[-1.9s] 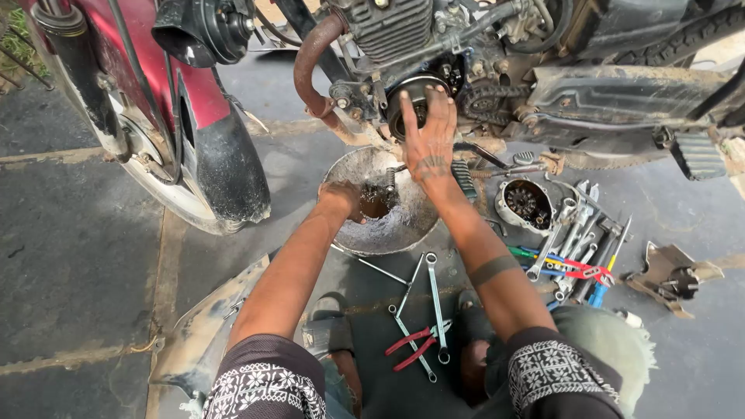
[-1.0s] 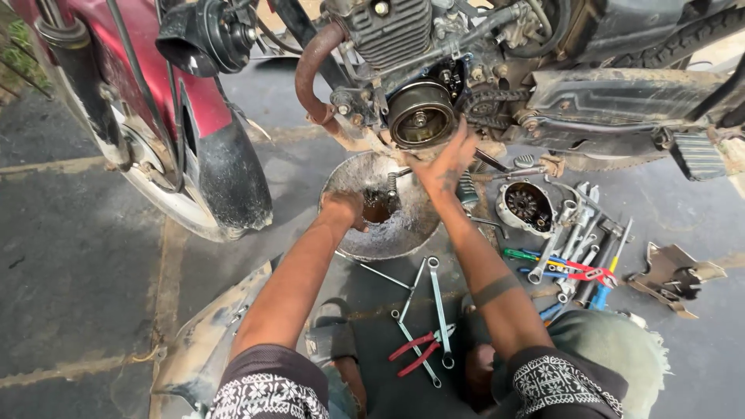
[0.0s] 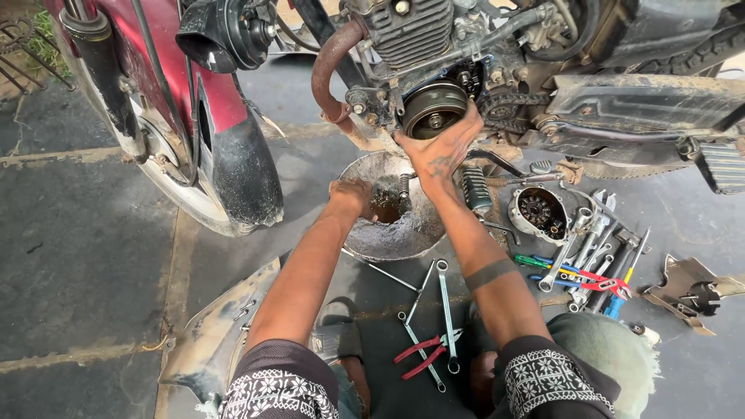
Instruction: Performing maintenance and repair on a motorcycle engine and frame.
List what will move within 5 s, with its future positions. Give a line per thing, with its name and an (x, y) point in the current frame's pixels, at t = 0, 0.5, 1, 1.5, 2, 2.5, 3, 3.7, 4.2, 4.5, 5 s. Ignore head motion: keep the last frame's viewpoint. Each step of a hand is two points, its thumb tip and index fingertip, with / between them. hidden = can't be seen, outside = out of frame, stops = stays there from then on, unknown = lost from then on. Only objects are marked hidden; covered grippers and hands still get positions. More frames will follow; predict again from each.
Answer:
silver T-handle socket wrench: (391, 276) (391, 276) (391, 276) (391, 276) (391, 276) (391, 276) (391, 276) (391, 276) (391, 276) (391, 276) (339, 232)
blue T-handle socket wrench: (495, 255) (495, 255) (495, 255) (495, 255) (495, 255) (495, 255) (495, 255) (520, 270) hidden hidden hidden
round metal flywheel rotor: (436, 114) (428, 140) stops
blue and white rag: hidden hidden hidden (511, 416) (497, 392) (488, 375) outside outside hidden hidden hidden
left hand: (375, 222)/(363, 187) (378, 115)/(374, 116) (404, 116)/(399, 110) (408, 193)/(395, 182) (353, 322)/(355, 303) (368, 319)/(379, 287) (440, 301)/(432, 277) (432, 327)/(425, 305) (375, 283)/(372, 274) (359, 282)/(356, 275) (379, 272)/(377, 264)
right hand: (399, 129)/(473, 100) (401, 167)/(444, 119) (460, 226)/(460, 186) (431, 321)/(425, 304) (537, 231)/(541, 209) (504, 396)/(503, 371) (516, 367)/(527, 363) (511, 306)/(513, 303) (534, 367)/(529, 350) (536, 367)/(533, 361) (630, 370)/(620, 389)

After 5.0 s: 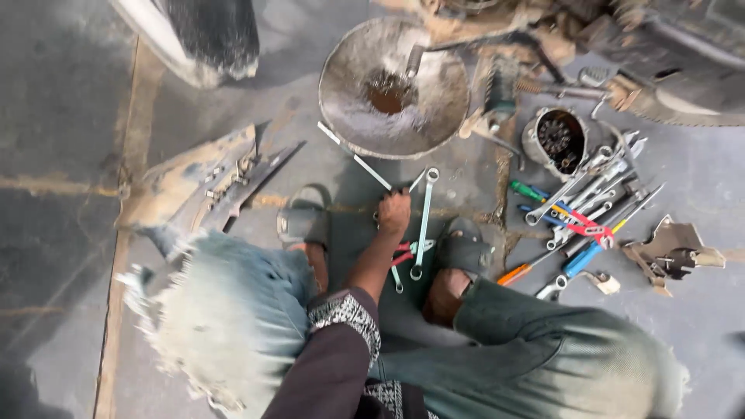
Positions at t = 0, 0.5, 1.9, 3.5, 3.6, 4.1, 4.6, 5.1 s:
silver T-handle socket wrench: (365, 166) (377, 128) hidden hidden hidden outside outside outside
left hand: (405, 200)/(403, 192) (431, 212)/(418, 216) outside outside outside outside outside outside
right hand: (680, 348)/(659, 364) (702, 301)/(727, 302) outside outside outside outside (338, 3)/(346, 1) outside

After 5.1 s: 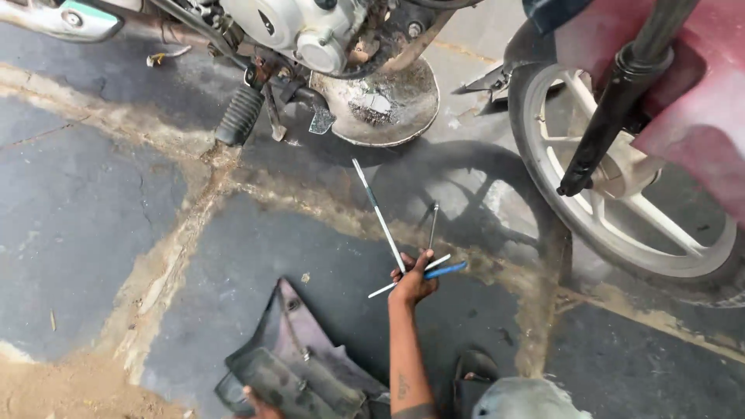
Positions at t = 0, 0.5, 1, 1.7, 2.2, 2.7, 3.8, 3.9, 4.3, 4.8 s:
silver T-handle socket wrench: (380, 218) (427, 263) (427, 247) (445, 222) (515, 100) (512, 88) (526, 98) (523, 96) (528, 95) (520, 94)
blue T-handle socket wrench: (432, 241) (442, 266) (440, 258) (445, 266) stops
purple-grey plastic side panel: (297, 363) (208, 344) (205, 337) stops
left hand: (309, 347)/(288, 361) (168, 390)/outside (422, 232)/(404, 223) (446, 190)/(435, 184) (506, 35)/(505, 7) (501, 23)/outside (559, 211)/(549, 187) (562, 207)/(546, 197) (563, 201)/(547, 186) (554, 196)/(561, 175)
right hand: (426, 253)/(414, 252) (430, 292)/(437, 297) (426, 295)/(414, 300) (465, 260)/(452, 265) (548, 174)/(539, 178) (543, 151)/(526, 148) (617, 135)/(614, 137) (686, 122)/(658, 149) (653, 124)/(654, 163) (601, 145)/(645, 171)

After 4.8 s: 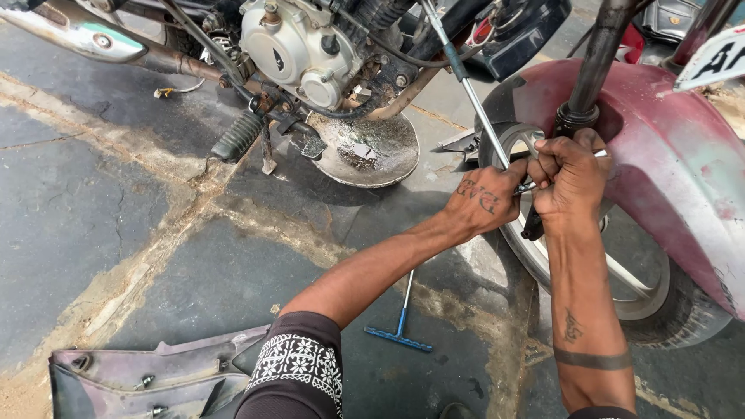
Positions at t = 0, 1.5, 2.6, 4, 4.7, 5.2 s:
silver T-handle socket wrench: (474, 99) (474, 87) (479, 94) (469, 87) (474, 81) (477, 88)
left hand: (511, 192)/(516, 173) (522, 152)/(530, 152) (514, 131)/(517, 145) (501, 115)/(503, 134) (510, 110)/(510, 127) (507, 117)/(508, 133)
right hand: (546, 139)/(585, 159) (532, 192)/(521, 197) (493, 203)/(505, 197) (514, 188)/(530, 186) (527, 191)/(523, 196) (516, 185)/(531, 179)

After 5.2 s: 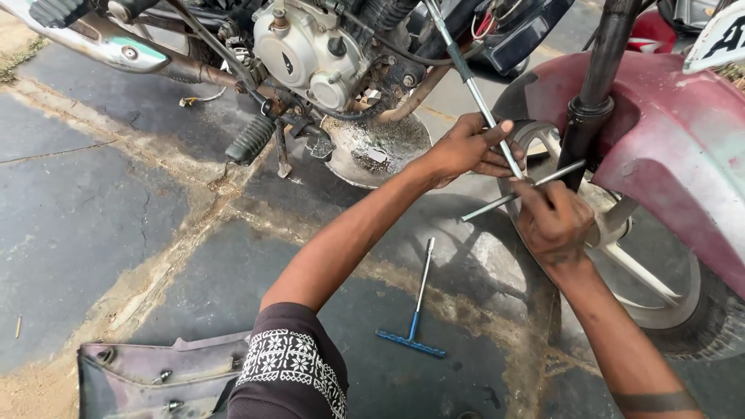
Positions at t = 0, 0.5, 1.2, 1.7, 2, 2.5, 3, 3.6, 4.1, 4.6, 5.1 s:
silver T-handle socket wrench: (476, 93) (482, 93) (476, 93) (478, 91) (481, 96) (482, 101) (482, 99) (487, 108) (484, 106) stops
left hand: (509, 121)/(512, 137) (514, 113)/(516, 129) (508, 104)/(512, 127) (507, 106)/(512, 128) (507, 107)/(513, 129) (505, 106)/(512, 131) (505, 107)/(513, 127) (504, 105)/(514, 123) (501, 100)/(514, 119) stops
right hand: (520, 189)/(535, 183) (523, 187)/(537, 185) (540, 189)/(564, 188) (514, 186)/(517, 188) (513, 194)/(545, 175) (518, 189)/(548, 180) (519, 204)/(560, 190) (515, 205)/(543, 194) (520, 208)/(542, 193) (534, 199)/(538, 214) (523, 201)/(528, 197)

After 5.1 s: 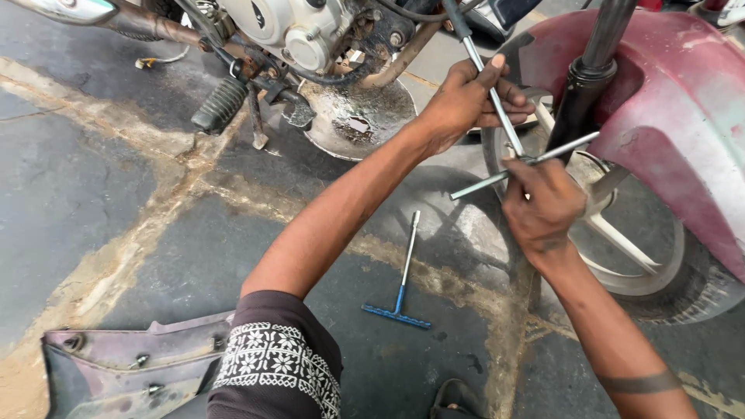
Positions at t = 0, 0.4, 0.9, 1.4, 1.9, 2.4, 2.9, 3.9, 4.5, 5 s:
silver T-handle socket wrench: (480, 65) (499, 69) (494, 70) (494, 72) (496, 71) (497, 74) (479, 75) (485, 72) (491, 72) (504, 82)
left hand: (501, 59)/(511, 78) (522, 69)/(524, 88) (527, 93)/(525, 99) (524, 82)/(527, 89) (524, 65)/(531, 85) (469, 17)/(451, 19) outside (460, 12)/(465, 23) (476, 37)/(470, 16) (498, 210)/(490, 179)
right hand: (520, 171)/(527, 167) (529, 169)/(543, 172) (528, 173)/(550, 173) (559, 175)/(521, 198) (542, 187)/(542, 192) (525, 147)/(541, 134) (499, 147)/(508, 118) (514, 125)/(508, 121) (526, 117)/(517, 126) (549, 103)/(524, 113)

